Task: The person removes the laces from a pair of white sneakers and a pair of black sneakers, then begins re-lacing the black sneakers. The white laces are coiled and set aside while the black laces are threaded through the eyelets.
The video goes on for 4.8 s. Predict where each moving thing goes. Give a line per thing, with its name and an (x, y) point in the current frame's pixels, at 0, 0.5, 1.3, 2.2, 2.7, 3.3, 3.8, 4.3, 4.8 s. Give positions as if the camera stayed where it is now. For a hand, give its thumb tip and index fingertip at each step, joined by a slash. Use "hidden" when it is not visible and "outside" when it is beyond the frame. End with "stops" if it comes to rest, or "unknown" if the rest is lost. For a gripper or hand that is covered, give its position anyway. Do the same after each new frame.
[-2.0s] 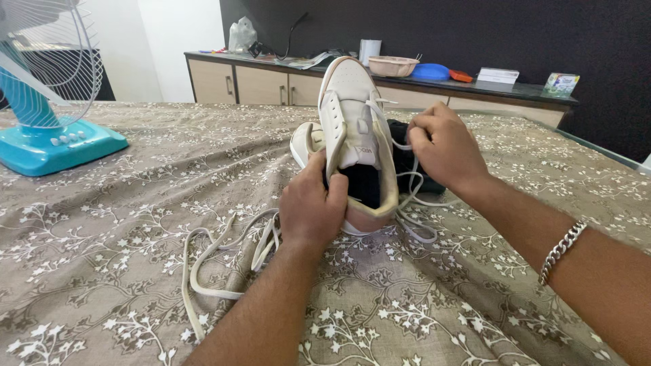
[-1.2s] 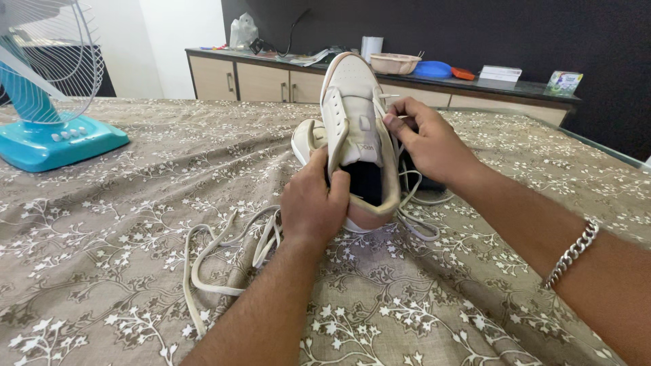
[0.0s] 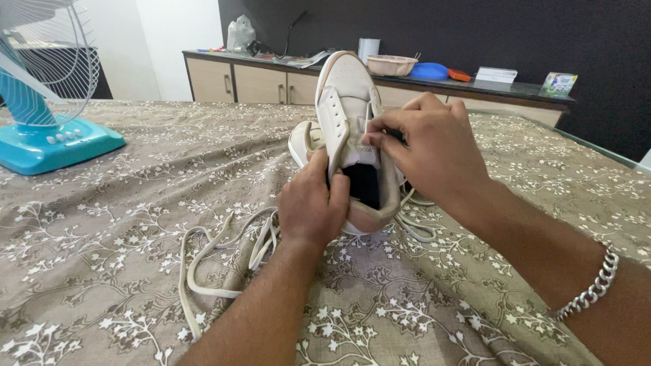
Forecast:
white sneaker with brown heel: (353, 142) (361, 131) (341, 118) (353, 135) (397, 101) (405, 66) (340, 74) (310, 151) (311, 152)
white sneaker with brown heel: (304, 142) (304, 142) (304, 142) (304, 142) (304, 142) (314, 141) (260, 104) (250, 146) (260, 159)
white shoelace: (411, 216) (419, 225) (415, 229) (424, 212) (402, 210) (402, 204) (388, 210) (390, 215) (389, 209)
left hand: (337, 174)/(333, 164) (351, 178)/(338, 174) (339, 170)/(332, 167) (338, 153)/(333, 161) (334, 97)/(331, 112) (326, 177)/(324, 151) (275, 175)/(270, 161) (253, 186)/(261, 159) (271, 191)/(265, 155)
right hand: (370, 140)/(373, 131) (376, 148)/(381, 138) (342, 177)/(351, 140) (402, 196)/(397, 149) (419, 188)/(424, 160) (410, 164)/(422, 134) (350, 157)/(360, 127) (324, 184)/(326, 152) (324, 172)/(323, 138)

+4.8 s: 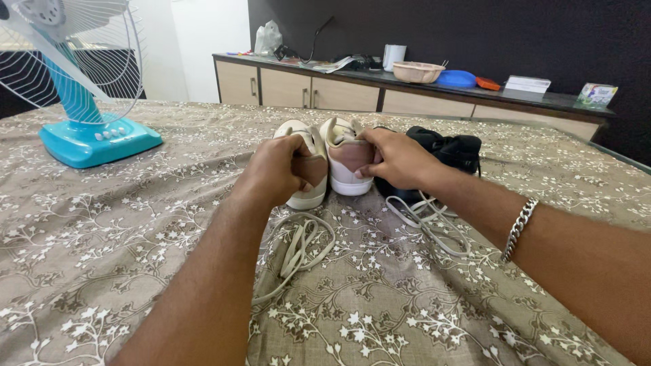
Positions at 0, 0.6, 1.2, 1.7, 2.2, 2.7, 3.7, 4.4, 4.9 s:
white sneaker with brown heel: (348, 156) (351, 161) (370, 165) stops
white sneaker with brown heel: (304, 161) (308, 161) (324, 168) stops
white shoelace: (298, 248) (298, 248) (298, 248) (298, 248) (305, 243) (420, 215) (382, 129) (327, 143) (342, 202)
white shoelace: (422, 217) (424, 219) (439, 212) (458, 203) (463, 220) stops
left hand: (307, 192)/(303, 157) (314, 182)/(316, 152) (410, 174)/(406, 148) (415, 157)/(415, 165) (313, 234)/(300, 223) (421, 174)/(400, 177) (271, 116)/(232, 112) (264, 115)/(272, 123) (235, 153)/(206, 128)
right hand: (359, 176)/(360, 142) (366, 182)/(368, 147) (396, 156)/(393, 143) (496, 130)/(493, 129) (512, 175)/(541, 151) (429, 176)/(417, 188) (505, 144)/(487, 150) (463, 160)/(458, 179) (496, 164)/(471, 174)

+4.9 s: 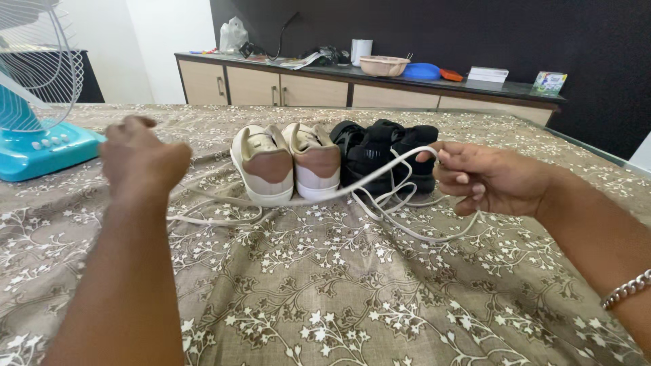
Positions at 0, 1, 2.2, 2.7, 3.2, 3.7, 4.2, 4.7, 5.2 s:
white shoelace: (295, 201) (224, 211) (226, 216) (235, 216) (380, 206) (411, 172) (389, 197) (395, 181) (384, 187)
left hand: (183, 157)/(150, 132) (357, 148)/(352, 175) (375, 176)/(367, 175) (389, 204)/(383, 203) (370, 179)/(362, 173) (388, 196)/(377, 197) (392, 194)/(388, 182) (379, 197)/(374, 196) (398, 203)/(391, 192)
right hand: (443, 155)/(421, 166) (398, 154)/(402, 176) (392, 191)/(382, 205) (439, 145)/(421, 137) (390, 186)/(374, 204) (448, 142)/(438, 139) (398, 173)/(374, 185) (424, 155)/(414, 164) (397, 173)/(375, 183)

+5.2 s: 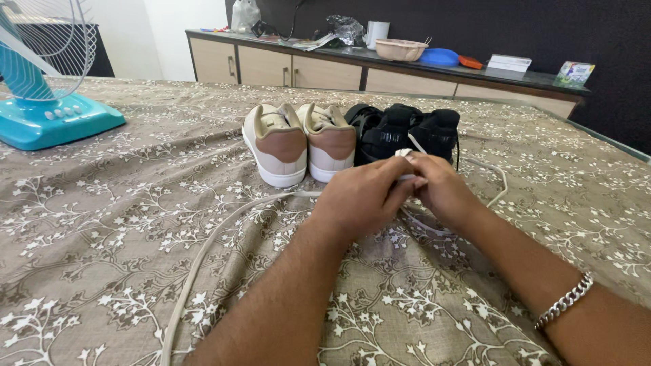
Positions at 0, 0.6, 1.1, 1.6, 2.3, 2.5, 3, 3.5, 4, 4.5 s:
white shoelace: (406, 165) (428, 153) (409, 175) (424, 154) (400, 177) (405, 171) (426, 162) (421, 168) (410, 169) (401, 171)
left hand: (416, 184)/(409, 173) (399, 185)/(391, 185) (417, 179)/(412, 168) (396, 180)/(390, 176) (392, 155)/(390, 152) (394, 152)/(399, 145) (400, 169)/(405, 160) (409, 166)/(417, 171) (404, 175)/(398, 171) (387, 165)/(378, 155)
right hand: (413, 155)/(390, 164) (454, 129)/(442, 128) (416, 154)/(388, 170) (451, 125)/(429, 131) (414, 150)/(402, 194) (425, 136)/(421, 177) (463, 113)/(466, 162) (462, 115)/(461, 169) (433, 131)/(445, 172) (419, 138)/(396, 162)

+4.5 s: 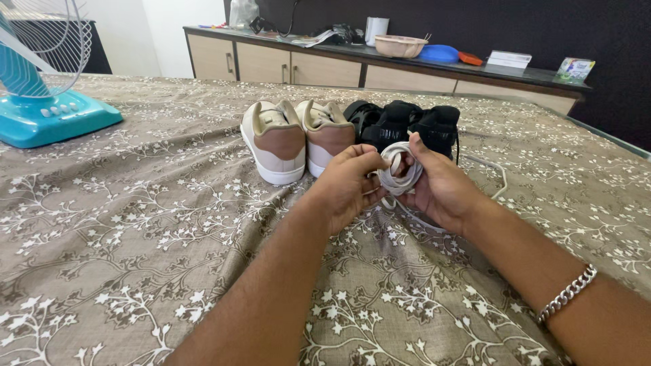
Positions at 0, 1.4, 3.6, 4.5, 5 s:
white shoelace: (400, 169) (309, 183) (276, 192) stops
white shoelace: (419, 219) (422, 195) (350, 203) (244, 213) (242, 215)
left hand: (386, 162)/(378, 153) (325, 200)/(316, 177) (305, 39)/outside (414, 193)/(408, 183) (389, 150)/(379, 155)
right hand: (418, 136)/(395, 160) (405, 166)/(418, 175) (482, 97)/(478, 124) (422, 148)/(407, 152) (402, 170)/(389, 191)

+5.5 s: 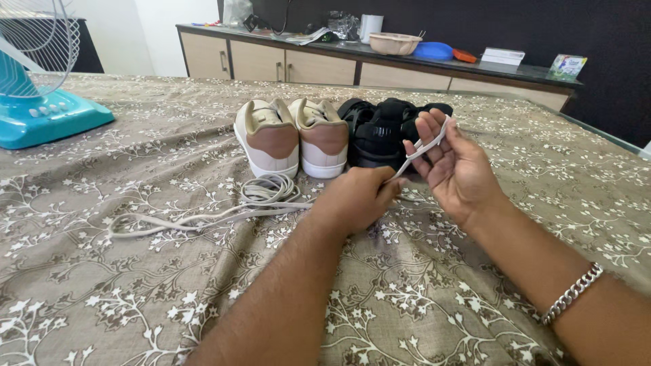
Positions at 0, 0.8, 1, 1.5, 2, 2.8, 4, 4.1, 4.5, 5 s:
white shoelace: (244, 211) (258, 213) (434, 139) (404, 163) (400, 179) (404, 161) (414, 153) (401, 160) (416, 165) (452, 133)
left hand: (403, 183)/(392, 185) (395, 157)/(385, 157) (408, 177)/(395, 180) (415, 168)/(406, 168) (390, 151)/(384, 154) (411, 170)/(400, 168) (419, 175)/(410, 165) (408, 160)/(402, 152) (389, 147)/(372, 154) (422, 180)/(407, 189)
right hand: (454, 120)/(432, 114) (429, 151)/(423, 168) (460, 125)/(448, 125) (414, 152)/(399, 165) (419, 156)/(403, 172) (417, 152)/(400, 163) (425, 141)/(406, 145) (412, 153)/(395, 163) (435, 138)/(429, 160) (481, 114)/(464, 112)

